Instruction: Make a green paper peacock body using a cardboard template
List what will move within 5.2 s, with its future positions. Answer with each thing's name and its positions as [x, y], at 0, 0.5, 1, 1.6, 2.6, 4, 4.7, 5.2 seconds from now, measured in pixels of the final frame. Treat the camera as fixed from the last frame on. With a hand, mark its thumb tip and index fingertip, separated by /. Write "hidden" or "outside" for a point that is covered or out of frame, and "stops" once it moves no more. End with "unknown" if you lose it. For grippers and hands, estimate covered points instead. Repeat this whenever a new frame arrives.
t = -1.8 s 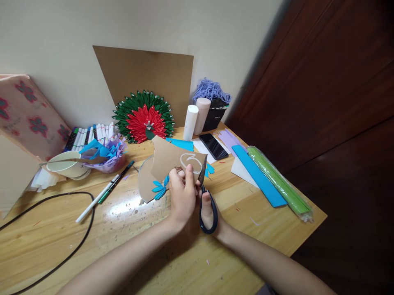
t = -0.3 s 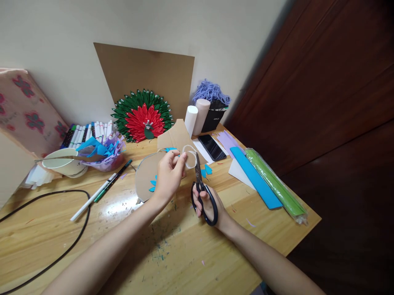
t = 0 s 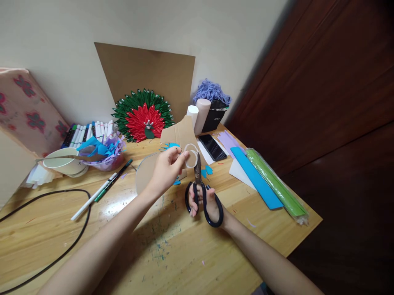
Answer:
cardboard piece with white peacock body outline: [188, 151] [189, 154] [187, 154] [182, 152] [183, 154] [185, 153] [187, 152] [181, 143]
left hand: [191, 152]/[185, 162] [191, 155]/[181, 166] [185, 153]/[179, 166] [179, 149]/[175, 161] [181, 149]/[174, 162] [181, 147]/[176, 161] [183, 146]/[178, 161] [175, 146]/[176, 154]
right hand: [213, 191]/[192, 198] [221, 191]/[186, 201] [221, 185]/[181, 205] [222, 195]/[196, 206] [211, 202]/[200, 204] [210, 197]/[198, 206] [213, 203]/[196, 206] [219, 206]/[190, 211]

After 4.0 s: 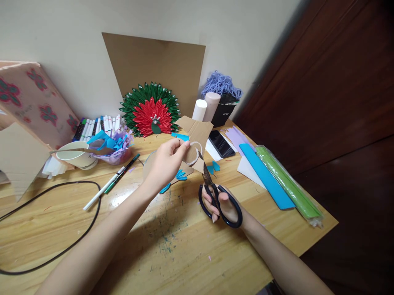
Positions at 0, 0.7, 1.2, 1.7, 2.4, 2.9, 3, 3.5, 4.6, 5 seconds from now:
black-handled scissors: [209, 184] [208, 185] [204, 188] [210, 181] [211, 181] [211, 183] [211, 183] [235, 172] [245, 161] [212, 174]
cardboard piece with white peacock body outline: [195, 147] [196, 147] [190, 138] [198, 145] [201, 148] [201, 149] [201, 149] [194, 141] [198, 147] [193, 148]
left hand: [190, 142]/[185, 156] [192, 141]/[186, 156] [184, 140]/[185, 149] [197, 149]/[194, 162] [200, 152]/[196, 163] [201, 150]/[197, 161] [201, 150]/[197, 162] [194, 143]/[192, 151] [201, 145]/[191, 159] [204, 148]/[192, 164]
right hand: [220, 194]/[206, 202] [223, 200]/[204, 202] [230, 203]/[197, 207] [235, 186]/[202, 200] [230, 190]/[205, 198] [216, 195]/[205, 198] [216, 196]/[204, 198] [218, 172]/[216, 179] [222, 164]/[228, 166] [228, 179]/[198, 186]

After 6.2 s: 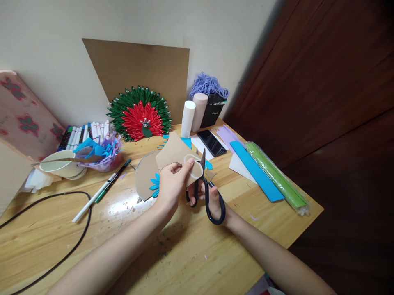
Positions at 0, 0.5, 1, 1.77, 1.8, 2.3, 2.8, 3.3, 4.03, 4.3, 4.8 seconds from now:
black-handled scissors: [203, 179] [203, 178] [201, 181] [197, 185] [197, 185] [196, 184] [196, 181] [197, 181] [195, 182] [195, 185] [194, 187]
cardboard piece with white peacock body outline: [187, 159] [186, 155] [182, 155] [182, 157] [182, 157] [180, 157] [184, 159] [184, 159] [182, 164] [180, 164] [177, 166]
left hand: [195, 158]/[192, 174] [195, 156]/[182, 173] [190, 155]/[176, 167] [190, 159]/[172, 170] [190, 159]/[172, 170] [188, 157]/[175, 168] [195, 162]/[190, 170] [193, 163]/[186, 170] [192, 170]/[183, 177] [188, 171]/[180, 179] [182, 171]/[175, 177]
right hand: [215, 188]/[189, 194] [214, 192]/[197, 195] [212, 194]/[199, 196] [217, 198]/[194, 202] [216, 198]/[194, 202] [202, 196]/[194, 200] [206, 190]/[191, 197] [203, 191]/[194, 197] [208, 193]/[192, 201] [205, 196]/[193, 202] [205, 196]/[195, 204]

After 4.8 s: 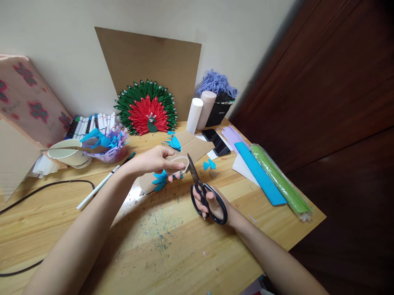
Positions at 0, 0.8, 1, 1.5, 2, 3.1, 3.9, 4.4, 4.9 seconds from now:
cardboard piece with white peacock body outline: [182, 161] [181, 164] [182, 163] [186, 157] [182, 157] [174, 168] [177, 167] [178, 166] [187, 151]
left hand: [187, 167]/[179, 172] [186, 169]/[179, 174] [185, 168]/[179, 171] [187, 152]/[175, 159] [186, 146]/[173, 152] [181, 155]/[168, 162] [186, 157]/[173, 165] [186, 154]/[174, 163] [195, 154]/[193, 163]
right hand: [209, 193]/[197, 201] [210, 195]/[193, 203] [209, 196]/[193, 202] [213, 192]/[198, 198] [226, 189]/[197, 199] [217, 193]/[193, 208] [219, 190]/[188, 206] [208, 192]/[193, 203] [212, 186]/[198, 195]

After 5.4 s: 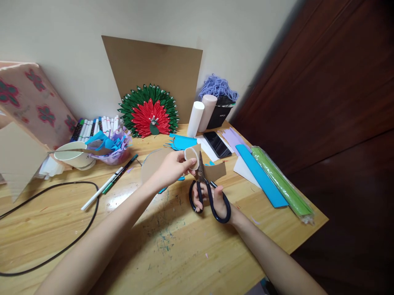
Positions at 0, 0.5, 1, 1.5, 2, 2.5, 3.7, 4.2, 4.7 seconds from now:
black-handled scissors: [202, 179] [203, 178] [203, 178] [206, 181] [209, 177] [212, 179] [232, 167] [227, 166] [215, 169]
cardboard piece with white peacock body outline: [192, 157] [194, 157] [194, 158] [194, 157] [201, 157] [199, 152] [208, 166] [191, 149] [190, 160]
left hand: [199, 160]/[197, 167] [200, 161]/[199, 168] [200, 162]/[197, 169] [200, 161]/[196, 168] [204, 159]/[197, 168] [202, 151]/[195, 160] [209, 168]/[204, 172] [194, 150]/[187, 156] [196, 165]/[189, 164]
right hand: [225, 188]/[196, 198] [218, 192]/[198, 197] [218, 191]/[197, 196] [214, 195]/[201, 198] [226, 193]/[202, 195] [225, 194]/[206, 196] [214, 167]/[214, 172] [217, 165]/[209, 173] [213, 167]/[199, 178]

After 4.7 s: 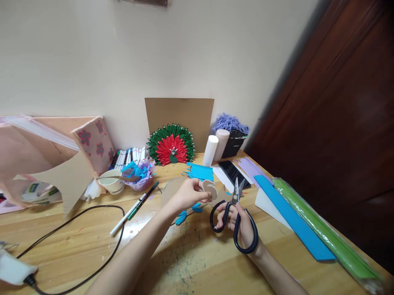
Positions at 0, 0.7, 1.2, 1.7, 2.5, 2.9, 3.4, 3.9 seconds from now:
black-handled scissors: [235, 202] [222, 215] [222, 215] [222, 217] [223, 216] [223, 219] [223, 218] [220, 222]
cardboard piece with white peacock body outline: [210, 191] [202, 181] [207, 189] [212, 195] [212, 194] [210, 194] [210, 193] [202, 183]
left hand: [216, 196]/[209, 194] [205, 184]/[200, 184] [208, 192]/[204, 194] [211, 196]/[208, 200] [213, 196]/[209, 201] [211, 194]/[205, 199] [211, 192]/[207, 199] [202, 182]/[198, 189]
right hand: [233, 200]/[220, 210] [237, 218]/[213, 236] [239, 220]/[214, 236] [239, 221]/[214, 237] [240, 225]/[221, 238] [229, 228]/[221, 237] [227, 227]/[221, 236] [239, 233]/[218, 244]

